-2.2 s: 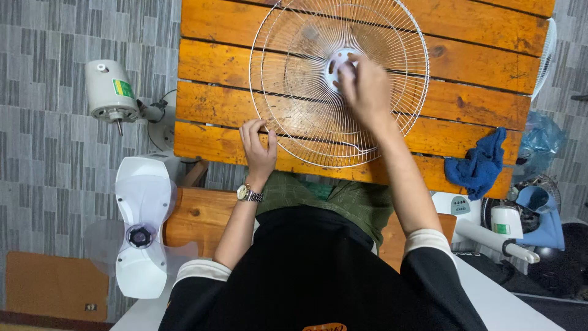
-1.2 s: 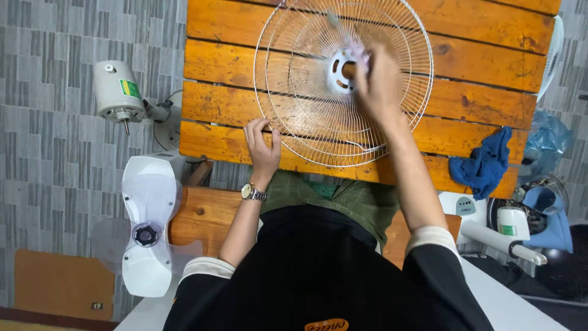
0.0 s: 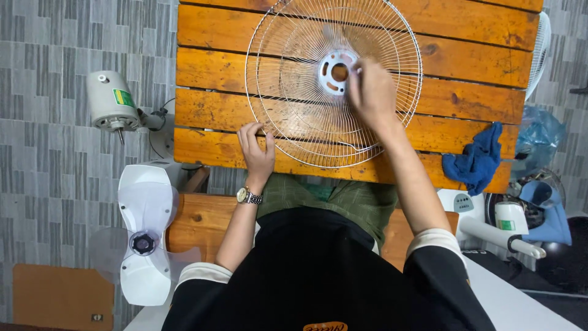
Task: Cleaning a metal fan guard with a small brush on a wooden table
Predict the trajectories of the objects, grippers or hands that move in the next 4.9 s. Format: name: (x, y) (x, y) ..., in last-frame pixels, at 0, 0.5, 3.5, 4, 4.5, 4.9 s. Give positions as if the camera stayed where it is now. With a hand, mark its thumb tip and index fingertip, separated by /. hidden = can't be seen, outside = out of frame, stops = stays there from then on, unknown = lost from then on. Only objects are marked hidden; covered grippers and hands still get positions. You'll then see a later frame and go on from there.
pink and white toothbrush: (345, 53) (350, 38) hidden hidden hidden (372, 66)
right hand: (352, 71)/(355, 71) (365, 60)/(360, 62) unknown

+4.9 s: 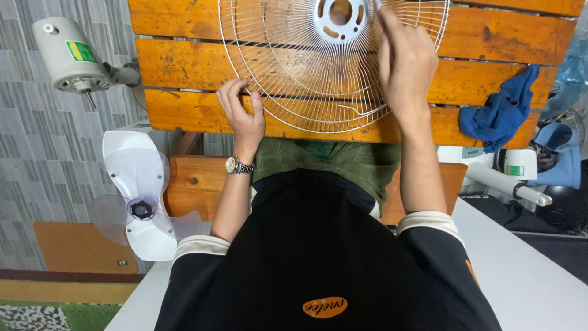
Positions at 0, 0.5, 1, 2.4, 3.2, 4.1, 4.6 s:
pink and white toothbrush: (379, 5) outside outside outside outside outside outside
right hand: (387, 34)/(383, 8) (432, 21)/outside (452, 16)/outside (410, 25)/(395, 5) (397, 11)/outside (391, 13)/outside outside

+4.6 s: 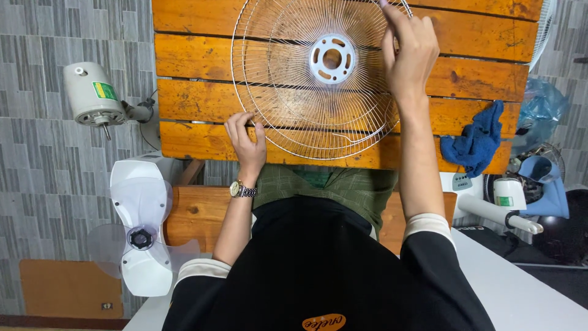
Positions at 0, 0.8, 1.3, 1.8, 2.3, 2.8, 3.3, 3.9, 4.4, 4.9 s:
pink and white toothbrush: (383, 4) (357, 14) (378, 4) outside (493, 6) (564, 27) (542, 31) (379, 40) (355, 14) (357, 27)
right hand: (394, 24)/(385, 3) (381, 37)/(369, 23) (401, 22)/(384, 8) (408, 23)/outside (502, 18)/(496, 9) (564, 20)/(561, 18) (553, 32)/(539, 35) (401, 70)/(396, 49) (369, 34)/(367, 68) (380, 58)/(370, 38)

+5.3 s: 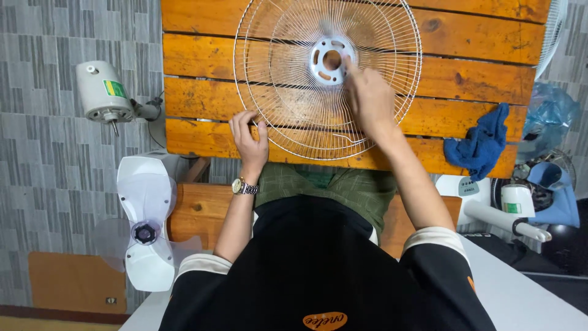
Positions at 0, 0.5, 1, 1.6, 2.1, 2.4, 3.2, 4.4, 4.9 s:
pink and white toothbrush: (337, 46) (306, 81) (363, 58) (373, 42) (379, 30) (379, 41) (390, 33) (378, 50) (385, 39)
right hand: (353, 77)/(346, 54) (330, 110)/(318, 94) (384, 88)/(372, 70) (395, 76)/(387, 56) (402, 65)/(393, 45) (397, 72)/(387, 56) (409, 67)/(400, 45) (394, 82)/(389, 63) (387, 82)/(388, 56)

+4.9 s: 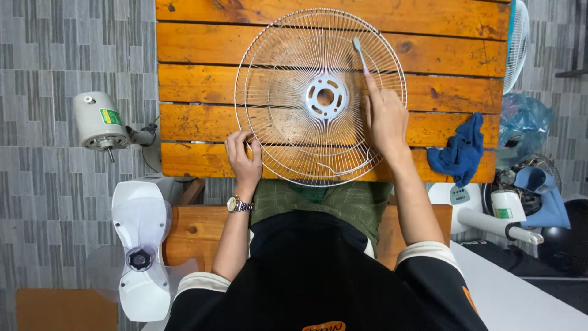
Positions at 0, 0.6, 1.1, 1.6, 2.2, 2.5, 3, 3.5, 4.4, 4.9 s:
pink and white toothbrush: (362, 61) (361, 61) (367, 75) (355, 85) (357, 85) (355, 88) (357, 94) (374, 86) (375, 72) (377, 67)
left hand: (255, 141)/(251, 134) (255, 141)/(248, 132) (256, 145)/(249, 135) (294, 172)/(284, 159) (297, 178)/(280, 163) stops
right hand: (368, 98)/(366, 75) (366, 97)/(365, 73) (379, 106)/(376, 88) (365, 115)/(363, 99) (368, 117)/(363, 101) (365, 118)/(361, 105) (375, 123)/(368, 109) (393, 111)/(387, 97) (398, 102)/(386, 84) (397, 92)/(388, 81)

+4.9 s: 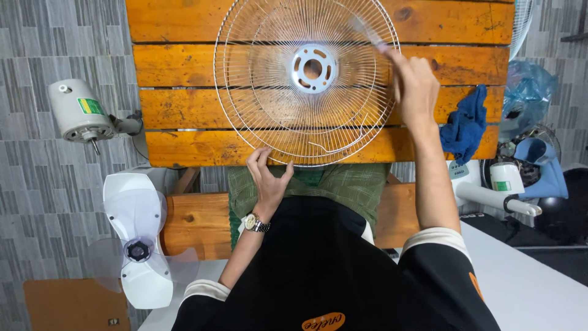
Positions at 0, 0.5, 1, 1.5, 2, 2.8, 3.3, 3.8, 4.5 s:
pink and white toothbrush: (373, 37) (353, 42) (361, 49) (374, 38) (373, 54) (381, 42) (354, 70) (381, 60) (397, 62)
right hand: (395, 65)/(385, 53) (388, 70)/(369, 58) (388, 76)/(375, 63) (397, 74)/(384, 54) (395, 86)/(385, 75) (394, 80)/(388, 66) (376, 102)/(368, 91) (396, 100)/(387, 86) (407, 99)/(400, 86)

